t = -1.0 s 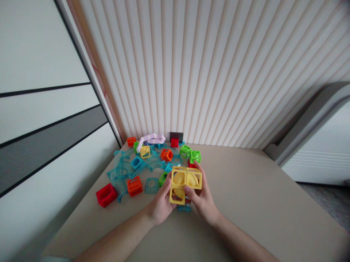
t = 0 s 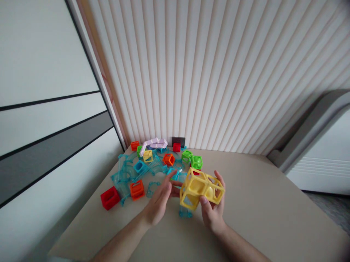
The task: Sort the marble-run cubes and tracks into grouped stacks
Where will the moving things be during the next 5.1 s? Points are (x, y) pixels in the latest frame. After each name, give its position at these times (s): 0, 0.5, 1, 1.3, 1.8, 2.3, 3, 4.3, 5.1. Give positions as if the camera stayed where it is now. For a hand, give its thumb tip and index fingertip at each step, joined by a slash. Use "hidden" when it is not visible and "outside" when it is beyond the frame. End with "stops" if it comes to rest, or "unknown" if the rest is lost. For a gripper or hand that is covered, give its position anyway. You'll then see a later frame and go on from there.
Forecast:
yellow cube assembly: (200, 188) (202, 182) (199, 181) (197, 182) (194, 182) (192, 182) (190, 183) stops
single yellow cube: (148, 156) (148, 156) (149, 156) (150, 155) (151, 156) (153, 154) (156, 151) (158, 147) (158, 149)
left hand: (170, 185)/(178, 173) (142, 156)/(148, 147) (148, 157)/(147, 153) (150, 156)/(148, 152) (151, 157)/(148, 152) (153, 156)/(151, 152) (153, 152)/(151, 148) (155, 153)/(159, 143) (155, 151)/(157, 143)
right hand: (202, 194)/(215, 173) (206, 186)/(216, 168) (204, 187)/(211, 168) (201, 186)/(208, 168) (198, 184)/(203, 167) (196, 185)/(201, 168) (195, 185)/(199, 168) (192, 188)/(196, 169) (192, 188)/(196, 169)

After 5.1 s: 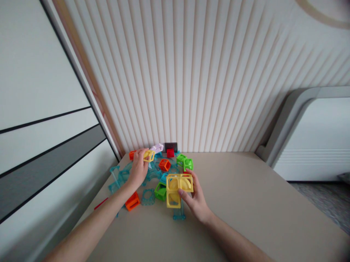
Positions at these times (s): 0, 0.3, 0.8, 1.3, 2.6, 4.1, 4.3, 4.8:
yellow cube assembly: (178, 187) (180, 183) (194, 169) (184, 177) (172, 177) (164, 170) (168, 174) (171, 177)
single yellow cube: (149, 156) (150, 158) (177, 191) (184, 205) (180, 194) (181, 187) stops
left hand: (147, 158)/(148, 150) (148, 160)/(149, 151) (175, 194)/(174, 191) (181, 206)/(185, 203) (176, 198)/(176, 191) (164, 184)/(157, 173) (168, 190)/(160, 178) (173, 193)/(165, 179)
right hand: (181, 189)/(186, 171) (183, 186)/(190, 168) (194, 172)/(209, 160) (185, 181)/(196, 163) (183, 190)/(188, 167) (185, 180)/(183, 171) stops

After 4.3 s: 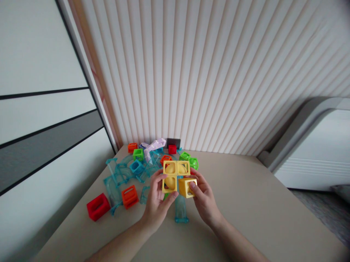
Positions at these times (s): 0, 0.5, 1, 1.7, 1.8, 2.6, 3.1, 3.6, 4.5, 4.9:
yellow cube assembly: (174, 172) (177, 176) (178, 181) (181, 185) (179, 186) (182, 192) (178, 197) (182, 197) (180, 182) (181, 180)
single yellow cube: (188, 188) (186, 187) (185, 192) (189, 195) (186, 194) hidden hidden hidden hidden hidden
left hand: (174, 191)/(165, 177) (178, 195)/(169, 178) (178, 198)/(167, 173) (175, 197)/(164, 173) (173, 192)/(162, 171) (181, 200)/(176, 182) (176, 207)/(171, 186) (172, 198)/(175, 184) (175, 190)/(175, 178) (175, 186)/(176, 175)
right hand: (192, 181)/(190, 170) (192, 182)/(189, 169) (193, 189)/(187, 169) (190, 191)/(193, 172) (187, 198)/(192, 175) (192, 205)/(191, 182) (184, 202)/(185, 180) (191, 195)/(193, 187) (192, 189)/(186, 175) (193, 184)/(185, 176)

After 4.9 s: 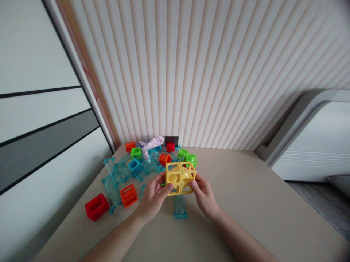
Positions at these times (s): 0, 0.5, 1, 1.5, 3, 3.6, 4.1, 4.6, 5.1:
yellow cube assembly: (179, 178) (177, 177) (177, 177) (176, 179) (179, 187) stops
left hand: (174, 184)/(175, 173) (171, 179)/(173, 172) (164, 175)/(169, 172) (163, 174)/(170, 170) (171, 183)/(168, 167) (169, 181)/(164, 165) (176, 184)/(171, 168) (180, 189)/(174, 171) (180, 191)/(175, 174)
right hand: (192, 181)/(184, 173) (189, 180)/(180, 174) (190, 178)/(180, 179) (189, 179)/(179, 176) (189, 184)/(186, 171) (189, 185)/(188, 166) (184, 183)/(180, 174) (188, 184)/(181, 175) (189, 184)/(183, 170)

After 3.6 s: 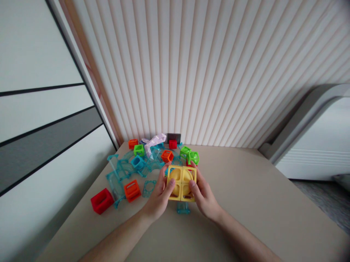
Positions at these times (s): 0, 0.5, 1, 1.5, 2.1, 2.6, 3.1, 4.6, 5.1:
yellow cube assembly: (181, 182) (179, 180) (179, 181) (178, 181) (177, 179) (176, 180) (183, 178) (186, 172) (228, 145)
left hand: (172, 177)/(167, 161) (179, 180)/(173, 164) (182, 185)/(176, 167) (182, 186)/(177, 170) (180, 184)/(175, 167) (180, 183)/(175, 168) (169, 176)/(177, 168) (175, 182)/(177, 174) (174, 182)/(179, 183)
right hand: (191, 181)/(190, 163) (187, 179)/(182, 170) (190, 180)/(183, 171) (192, 180)/(186, 166) (191, 178)/(184, 168) (190, 181)/(183, 169) (197, 174)/(187, 168) (181, 193)/(199, 163) (213, 157)/(238, 146)

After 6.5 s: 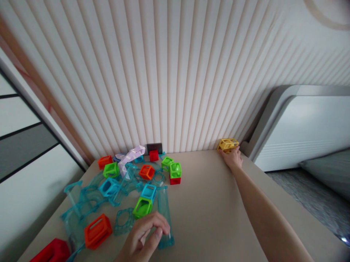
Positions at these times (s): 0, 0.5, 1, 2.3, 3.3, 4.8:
green cube: (143, 209) (143, 209) (143, 209) (149, 207) (147, 206) (151, 210)
left hand: (160, 228)/(166, 238) (161, 231)/(166, 240) (166, 238)/(172, 242) (150, 209)/(151, 195) (142, 208)/(148, 189) (146, 213)/(152, 192)
right hand: (220, 149)/(240, 146) (219, 150)/(241, 147) (219, 162)/(230, 155) (165, 214)/(156, 215) (160, 209)/(151, 199) (177, 178)/(181, 168)

